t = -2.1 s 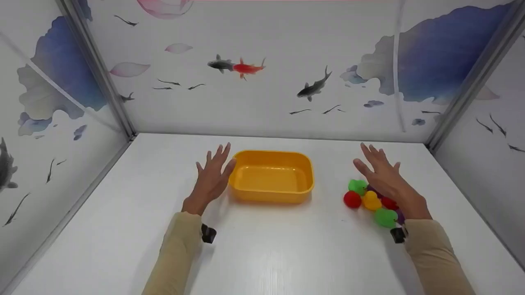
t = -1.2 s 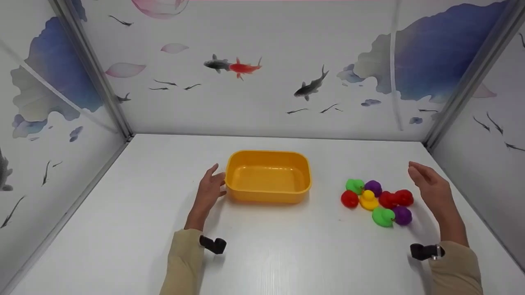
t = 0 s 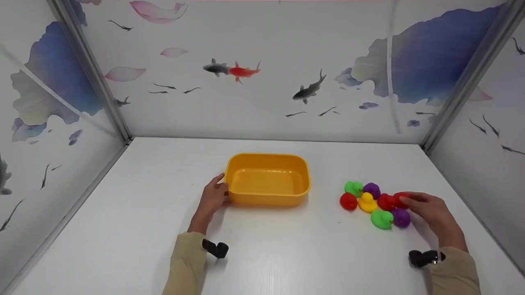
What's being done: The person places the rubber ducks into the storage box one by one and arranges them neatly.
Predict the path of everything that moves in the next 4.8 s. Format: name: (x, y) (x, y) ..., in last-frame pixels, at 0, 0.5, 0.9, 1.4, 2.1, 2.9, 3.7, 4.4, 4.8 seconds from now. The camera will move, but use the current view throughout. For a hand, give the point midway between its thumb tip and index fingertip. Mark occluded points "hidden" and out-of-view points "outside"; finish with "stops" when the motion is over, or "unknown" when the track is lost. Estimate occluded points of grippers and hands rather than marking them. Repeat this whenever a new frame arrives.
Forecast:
red rubber duck: (401, 200) (403, 196) (400, 186) (379, 181) (338, 175) (300, 160) (276, 157) (258, 163) (248, 167)
right hand: (406, 196) (407, 193) (404, 182) (383, 177) (342, 172) (304, 157) (279, 157) (261, 162) (253, 165)

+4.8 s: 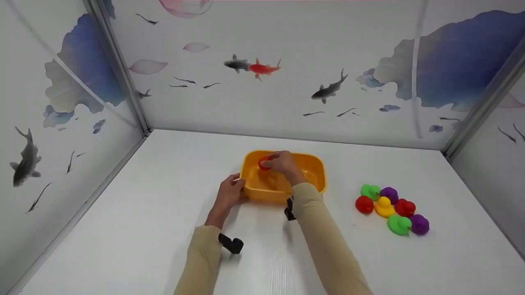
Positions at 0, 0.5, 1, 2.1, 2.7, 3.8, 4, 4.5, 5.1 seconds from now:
right hand: (268, 162) (264, 166) (262, 167) (290, 168) (319, 168) (395, 174) (397, 175) (396, 183) (393, 190)

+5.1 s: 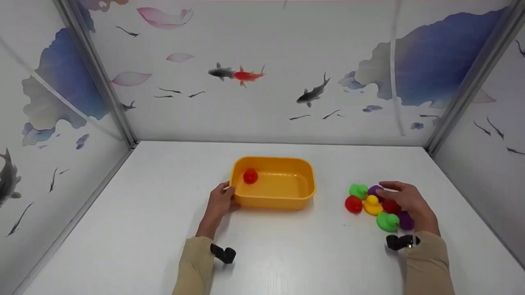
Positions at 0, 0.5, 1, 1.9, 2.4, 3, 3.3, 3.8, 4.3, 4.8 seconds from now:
purple rubber duck: (375, 192) (375, 192) (375, 185) (349, 175) (332, 174) (305, 167) (297, 166) (280, 168) (271, 170) (265, 175)
right hand: (380, 188) (381, 192) (379, 184) (352, 171) (336, 172) (309, 165) (299, 166) (282, 166) (273, 168) (267, 173)

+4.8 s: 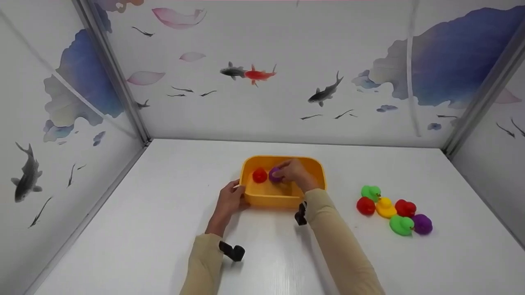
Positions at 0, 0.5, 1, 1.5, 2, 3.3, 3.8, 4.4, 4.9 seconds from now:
right hand: (278, 173) (277, 172) (292, 165) (311, 170) (334, 166) (376, 186) (374, 189) (374, 191) (373, 184)

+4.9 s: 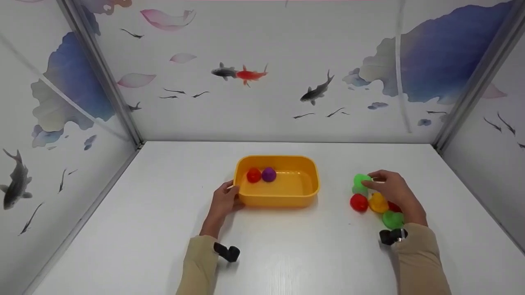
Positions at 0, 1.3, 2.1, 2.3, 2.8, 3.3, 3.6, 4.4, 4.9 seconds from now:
green rubber duck: (362, 182) (316, 169) (294, 166) (290, 166) (285, 171) (285, 172) stops
right hand: (366, 180) (319, 167) (295, 163) (292, 164) (287, 167) (287, 169) (288, 171) (292, 165) (309, 163)

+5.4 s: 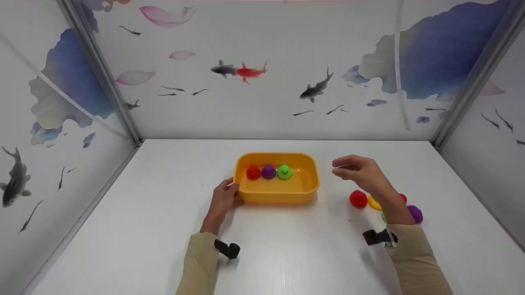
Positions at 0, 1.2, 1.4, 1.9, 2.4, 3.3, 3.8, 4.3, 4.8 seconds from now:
red rubber duck: (358, 199) (358, 199) (358, 199) (358, 199) (358, 199) (349, 180) (335, 174) (315, 164) (304, 168)
right hand: (336, 167) (365, 186) (365, 189) (362, 195) (360, 197) (352, 181) (338, 174) (319, 164) (307, 166)

